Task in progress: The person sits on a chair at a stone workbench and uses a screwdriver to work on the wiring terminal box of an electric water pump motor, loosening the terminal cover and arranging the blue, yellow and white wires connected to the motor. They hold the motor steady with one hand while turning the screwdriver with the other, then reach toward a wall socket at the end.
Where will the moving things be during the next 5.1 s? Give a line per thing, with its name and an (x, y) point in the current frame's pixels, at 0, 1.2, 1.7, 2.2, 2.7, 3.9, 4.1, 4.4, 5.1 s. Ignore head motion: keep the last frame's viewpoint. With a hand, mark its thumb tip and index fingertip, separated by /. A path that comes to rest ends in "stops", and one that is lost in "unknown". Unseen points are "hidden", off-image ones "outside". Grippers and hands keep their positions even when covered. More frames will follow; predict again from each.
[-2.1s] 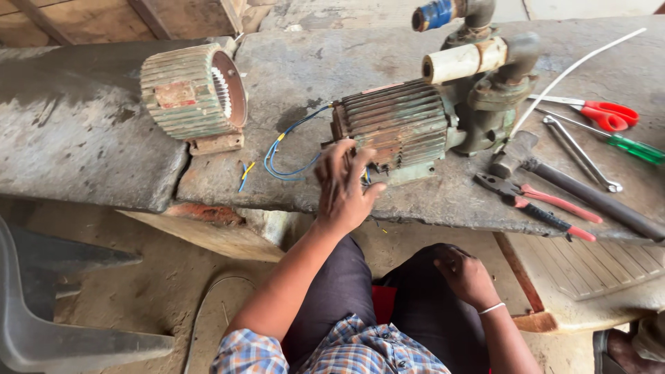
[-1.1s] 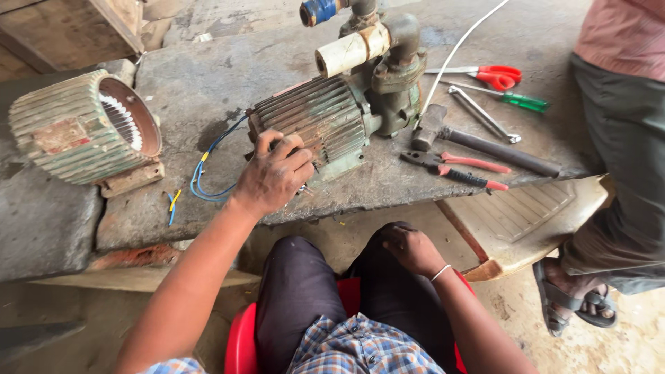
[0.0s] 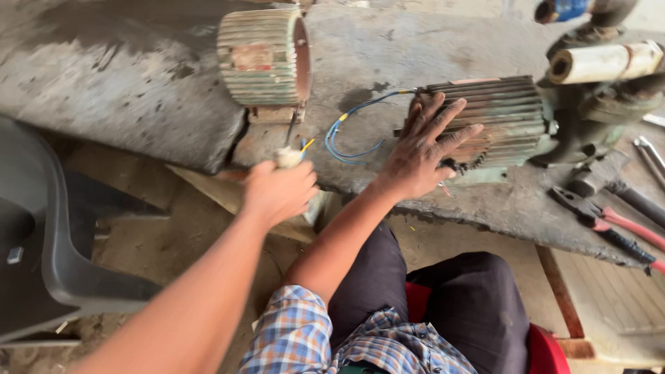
green-handled screwdriver: hidden (482, 268) (473, 257) (473, 257) (469, 256) (477, 255) (479, 255) (491, 254) (492, 245)
left hand: (454, 172)/(477, 125) (96, 332)/(21, 347) (456, 194)/(480, 137) (462, 191)/(490, 138) (461, 191)/(490, 138) (466, 183)/(489, 138) (465, 183)/(489, 139) (482, 247)/(519, 223) (529, 306)/(520, 288)
right hand: (645, 269)/(642, 263) (491, 286)/(477, 285) (483, 271)/(462, 278) (482, 268)/(461, 280) (478, 267)/(458, 279) (488, 266)/(473, 279) (490, 266)/(475, 278) (503, 272)/(506, 261) (587, 256)/(636, 212)

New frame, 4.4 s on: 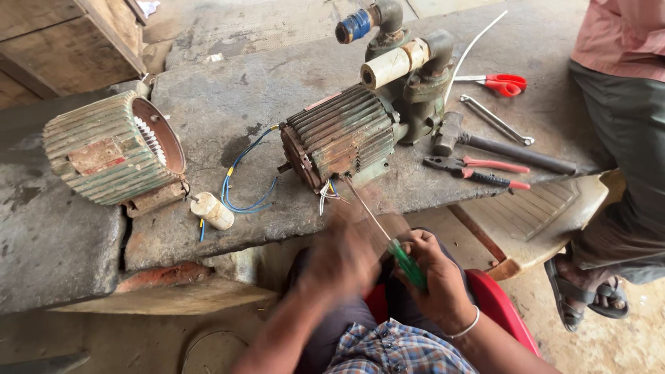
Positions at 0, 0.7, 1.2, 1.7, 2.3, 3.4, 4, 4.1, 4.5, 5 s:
green-handled screwdriver: (391, 241) (382, 235) (388, 231) (385, 233) (392, 244) (397, 229) (393, 215) (403, 229) (393, 233) (391, 230)
red-handled pliers: (464, 167) (466, 168) (489, 247) (447, 300) (480, 305) (453, 281) (467, 263) (507, 291) (452, 263) (450, 266)
left hand: (379, 239)/(394, 208) (432, 272)/(419, 261) (432, 243)/(407, 250) (425, 234)/(407, 246) (437, 252)/(415, 262) (434, 221)/(416, 235) (433, 197)/(417, 215) (445, 220)/(429, 234) (435, 232)/(416, 245) (431, 231)/(415, 242)
right hand: (406, 251)/(405, 240) (466, 201)/(479, 153) (455, 257)/(476, 239) (414, 294)/(439, 288) (432, 285)/(464, 297) (431, 285)/(455, 271) (447, 285)/(477, 274) (462, 289)/(494, 276) (429, 281)/(456, 272) (428, 286)/(454, 275)

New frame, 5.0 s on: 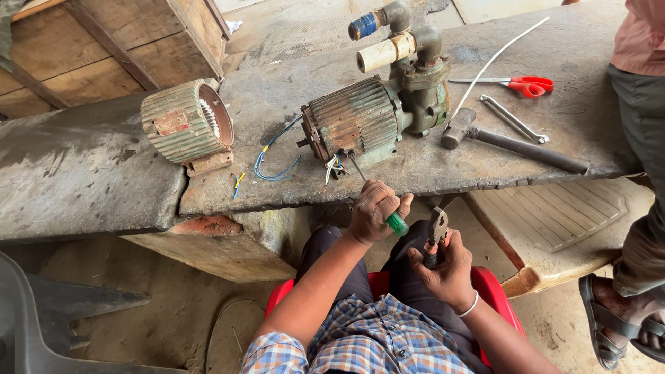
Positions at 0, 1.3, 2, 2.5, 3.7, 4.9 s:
green-handled screwdriver: (376, 193) (370, 234) (396, 227) (377, 225) (369, 219) (379, 217)
red-handled pliers: (435, 239) (470, 186) (453, 159) stops
left hand: (411, 197)/(396, 205) (403, 240)/(396, 240) (355, 188)/(356, 188) (340, 151)/(349, 149) (341, 99)/(340, 87) (341, 94)/(344, 86)
right hand: (411, 253)/(435, 245) (467, 210)/(483, 176) (402, 242)/(394, 235) (384, 240)/(378, 234) (376, 230)/(367, 226) (382, 223)/(377, 226)

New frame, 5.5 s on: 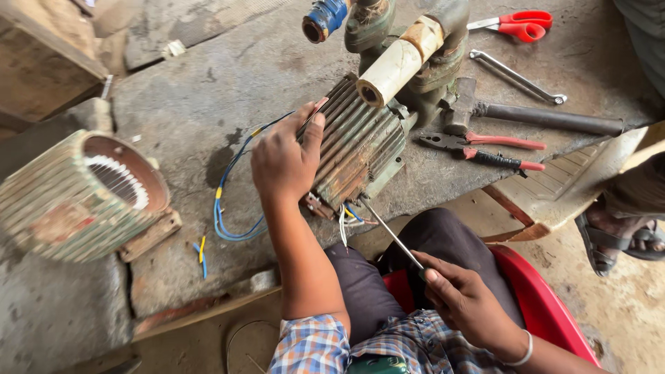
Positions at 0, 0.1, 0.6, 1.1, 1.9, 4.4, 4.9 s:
green-handled screwdriver: (416, 262) (417, 261) (420, 241) (427, 250) (418, 249) (433, 252) (430, 256)
left hand: (319, 116)/(310, 103) (318, 118)/(312, 104) (316, 116)/(310, 108) (343, 171)/(332, 136) (326, 118)/(314, 96) (327, 115)/(326, 103) (307, 117)/(302, 107)
right hand: (430, 274)/(411, 256) (428, 278)/(416, 255) (442, 282)/(427, 237) (436, 274)/(433, 247) (434, 268)/(419, 247) (455, 267)/(435, 254) (443, 283)/(439, 254)

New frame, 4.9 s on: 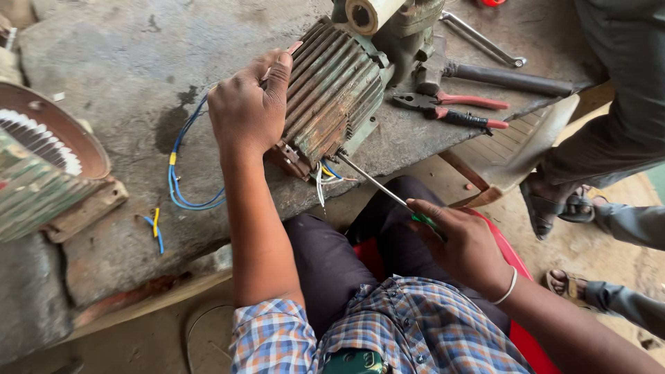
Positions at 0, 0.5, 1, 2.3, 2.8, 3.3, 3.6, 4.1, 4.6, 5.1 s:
green-handled screwdriver: (405, 205) (406, 215) (404, 210) (398, 214) (400, 211) (401, 209) (401, 212) (396, 213) (392, 209) (400, 213)
left hand: (284, 56)/(275, 51) (284, 60)/(275, 54) (280, 58)/(271, 55) (278, 58)/(271, 55) (273, 60)/(265, 59) (274, 62)/(267, 63) (273, 61)/(265, 61) (279, 65)/(269, 64) stops
right hand: (417, 229)/(414, 202) (418, 220)/(398, 212) (429, 231)/(404, 205) (409, 235)/(399, 206) (408, 231)/(404, 205) (420, 222)/(401, 203) (427, 219)/(403, 212) (405, 236)/(400, 208) (401, 233)/(398, 203) (423, 212)/(395, 213)

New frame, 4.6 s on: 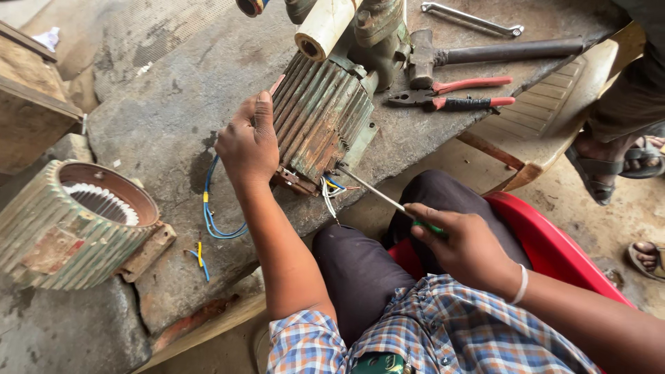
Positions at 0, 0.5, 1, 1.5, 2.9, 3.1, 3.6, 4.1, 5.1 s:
green-handled screwdriver: (402, 210) (414, 212) (410, 204) (417, 209) (407, 198) (416, 212) (414, 202) (410, 201) (405, 200)
left hand: (264, 95)/(263, 95) (263, 93)/(263, 93) (264, 93)/(263, 94) (267, 93)/(263, 95) (264, 95)/(264, 97) (262, 94)/(262, 96) (264, 94)/(266, 97) (266, 92)/(266, 101) (383, 198)/(388, 184)
right hand: (416, 233)/(407, 203) (436, 207)/(410, 212) (423, 228)/(415, 202) (429, 211)/(410, 213) (427, 225)/(418, 196) (449, 214)/(423, 204) (429, 227)/(427, 203) (430, 219)/(420, 200) (423, 221)/(410, 198)

